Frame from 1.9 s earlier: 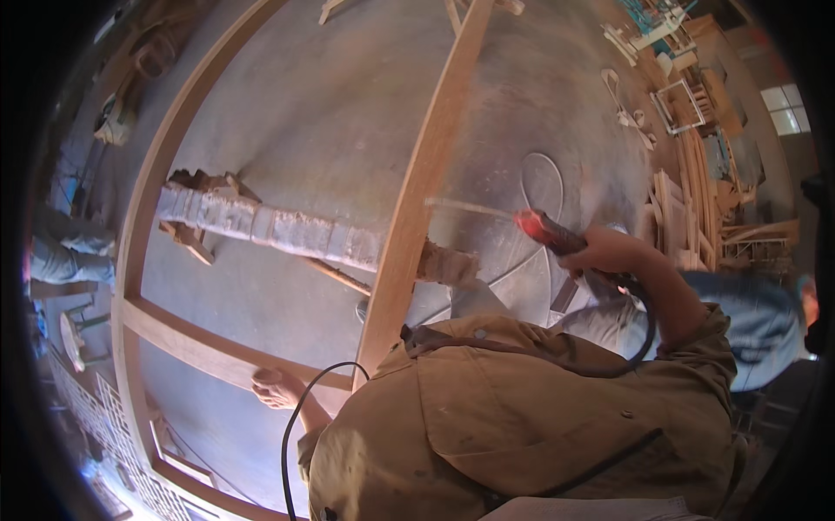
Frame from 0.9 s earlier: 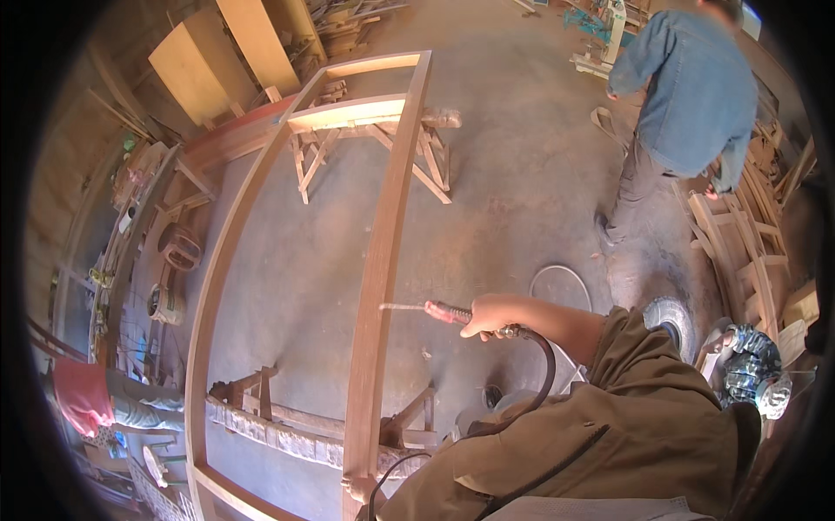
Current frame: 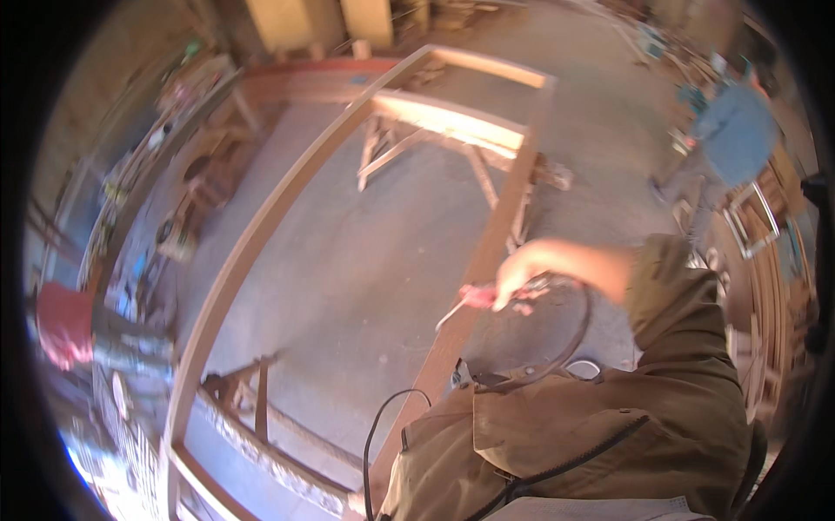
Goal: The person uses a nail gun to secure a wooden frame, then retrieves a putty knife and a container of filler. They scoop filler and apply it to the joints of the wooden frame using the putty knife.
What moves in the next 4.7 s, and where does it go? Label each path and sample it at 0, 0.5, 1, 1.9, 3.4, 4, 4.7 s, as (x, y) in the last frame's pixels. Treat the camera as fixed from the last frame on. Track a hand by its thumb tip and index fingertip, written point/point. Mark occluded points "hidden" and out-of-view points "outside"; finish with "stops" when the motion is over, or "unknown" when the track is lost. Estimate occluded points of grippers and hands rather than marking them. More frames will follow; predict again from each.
red air blow gun with hose: (481, 297) (374, 181) (353, 167) (404, 109) (577, 153) (596, 138) (594, 90)
left hand: (364, 471)/(352, 471) (442, 353)/(441, 359) (434, 342)/(444, 352) (432, 350)/(441, 358) (412, 344)/(416, 357) (504, 240)/(489, 228) (505, 219)/(482, 214)
right hand: (497, 313)/(509, 317) (395, 199)/(415, 194) (357, 179)/(372, 185) (403, 121)/(413, 124) (578, 166)/(588, 174) (603, 150)/(611, 159) (598, 98)/(603, 105)

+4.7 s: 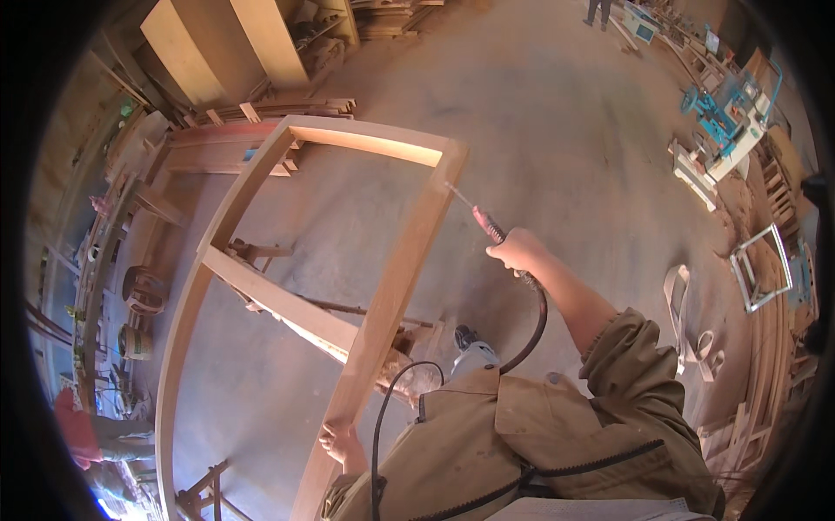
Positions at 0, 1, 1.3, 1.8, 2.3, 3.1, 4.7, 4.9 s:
red air blow gun with hose: (488, 225) (307, 119) (251, 186) (235, 231) (257, 189) (310, 139) (385, 237) (344, 225)
left hand: (351, 428)/(322, 425) (355, 365)/(358, 376) (355, 362)/(364, 370) (361, 361)/(366, 369) (354, 357)/(361, 365) (351, 360)/(361, 369) (434, 417)/(420, 418) (487, 416)/(482, 417)
right hand: (491, 252)/(506, 259) (305, 133)/(316, 134) (255, 197)/(265, 198) (242, 241)/(257, 241) (259, 201)/(268, 207) (310, 153)/(319, 155) (402, 229)/(418, 234) (360, 227)/(375, 240)

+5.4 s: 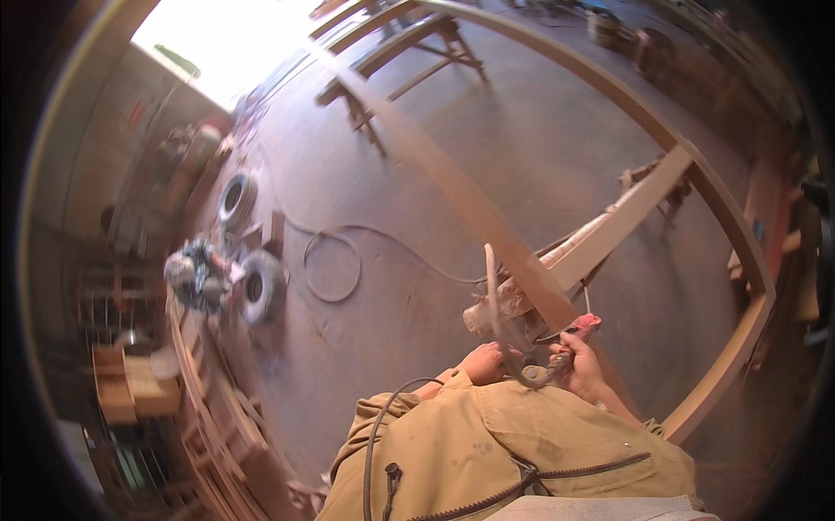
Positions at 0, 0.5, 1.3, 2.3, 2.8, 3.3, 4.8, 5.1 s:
red air blow gun with hose: (579, 331) (530, 327) hidden hidden hidden hidden hidden hidden
left hand: (505, 369)/(515, 352) (359, 331)/(399, 325) (301, 441)/(303, 445) (404, 367)/(409, 363) (497, 395)/(496, 392) (652, 424)/(655, 411) (747, 316)/(742, 305) (746, 286)/(733, 284)
right hand: (567, 333)/(570, 344) (491, 348)/(493, 339) (433, 359)/(442, 359) (517, 444)/(519, 440) outside outside (775, 397)/(771, 401) (788, 342)/(785, 345)

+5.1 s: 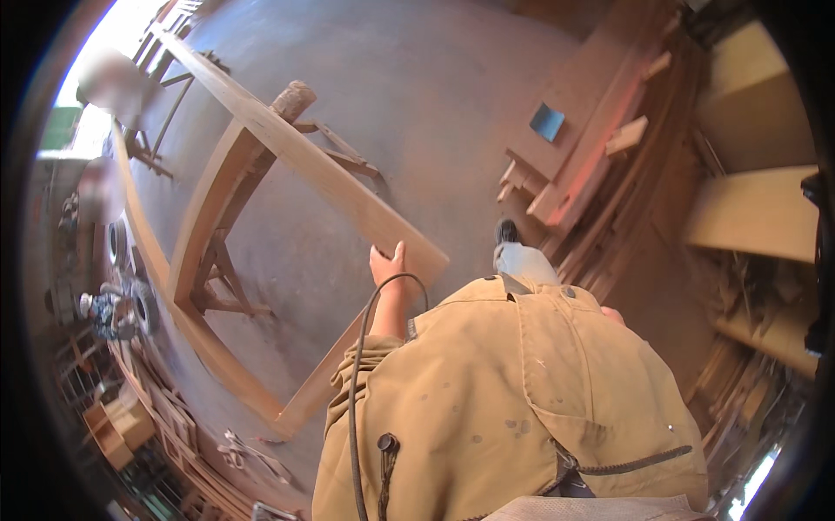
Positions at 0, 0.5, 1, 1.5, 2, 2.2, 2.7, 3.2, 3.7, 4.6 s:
left hand: (407, 242)/(382, 241) (388, 271)/(386, 275) (339, 154)/(340, 160) (343, 12)/(347, 12) (307, 32)/(309, 35) (300, 20)/(301, 23) outside outside outside outside
right hand: (596, 316)/(595, 317) (609, 195)/(607, 201) (539, 108)/(542, 115) (509, 51)/(513, 57) outside outside outside outside outside outside

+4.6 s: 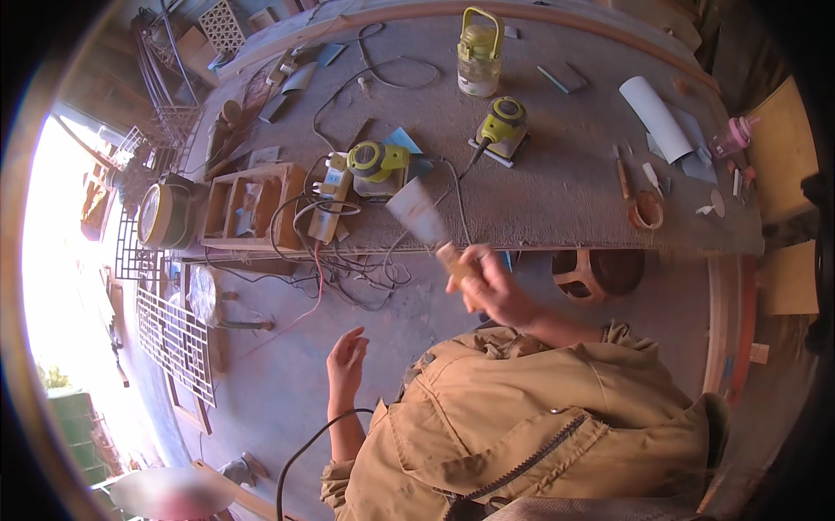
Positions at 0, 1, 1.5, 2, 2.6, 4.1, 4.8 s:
putty knife with wooden handle: (433, 234) (338, 330) (305, 372) (310, 328) (277, 290) (526, 217) (520, 223)
flat narrow metal blade: hidden hidden hidden (357, 225) (385, 231) (539, 235) (530, 227)
left hand: (362, 345)/(362, 332) (358, 344)/(373, 341) (324, 384)/(340, 382) (341, 344)/(357, 345) (315, 316)/(323, 318) (525, 250)/(528, 262) (526, 260)/(530, 270)
right hand: (465, 282)/(462, 263) (441, 341)/(423, 333) (438, 339)/(430, 337) (351, 225)/(367, 218) (404, 233)/(415, 240) (548, 263)/(550, 244) (534, 248)/(541, 234)

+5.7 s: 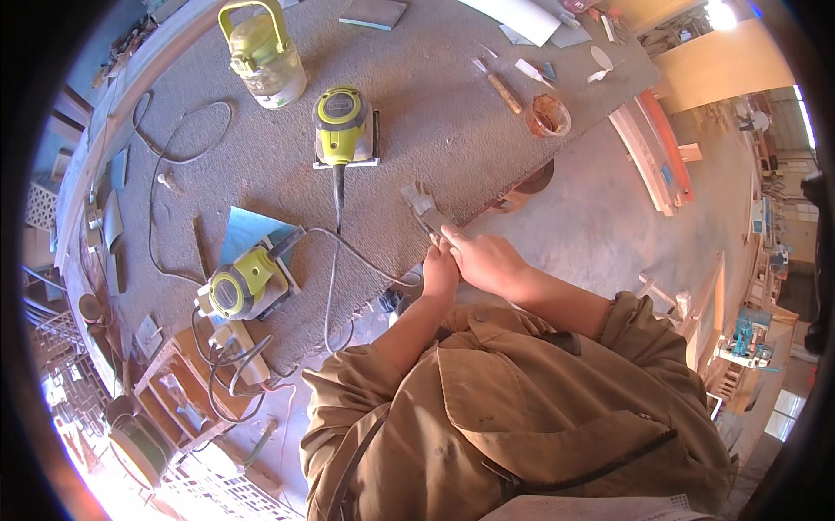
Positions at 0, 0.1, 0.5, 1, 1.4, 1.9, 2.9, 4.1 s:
flat narrow metal blade: (441, 227) (424, 208) (441, 220) (443, 225) (440, 217) (425, 201) (415, 209) (465, 208)
left hand: (442, 238)/(453, 246) (446, 237)/(458, 246) (444, 240)/(456, 247) (436, 238)/(449, 256) (434, 237)/(448, 256) (434, 240)/(447, 256) (434, 243)/(448, 259) (427, 257)/(426, 252)
right hand: (453, 247)/(448, 223) (448, 235)/(443, 213) (455, 241)/(451, 222) (452, 236)/(448, 216) (452, 236)/(448, 219) (438, 223)/(436, 204) (431, 232)/(419, 210) (462, 219)/(462, 193)

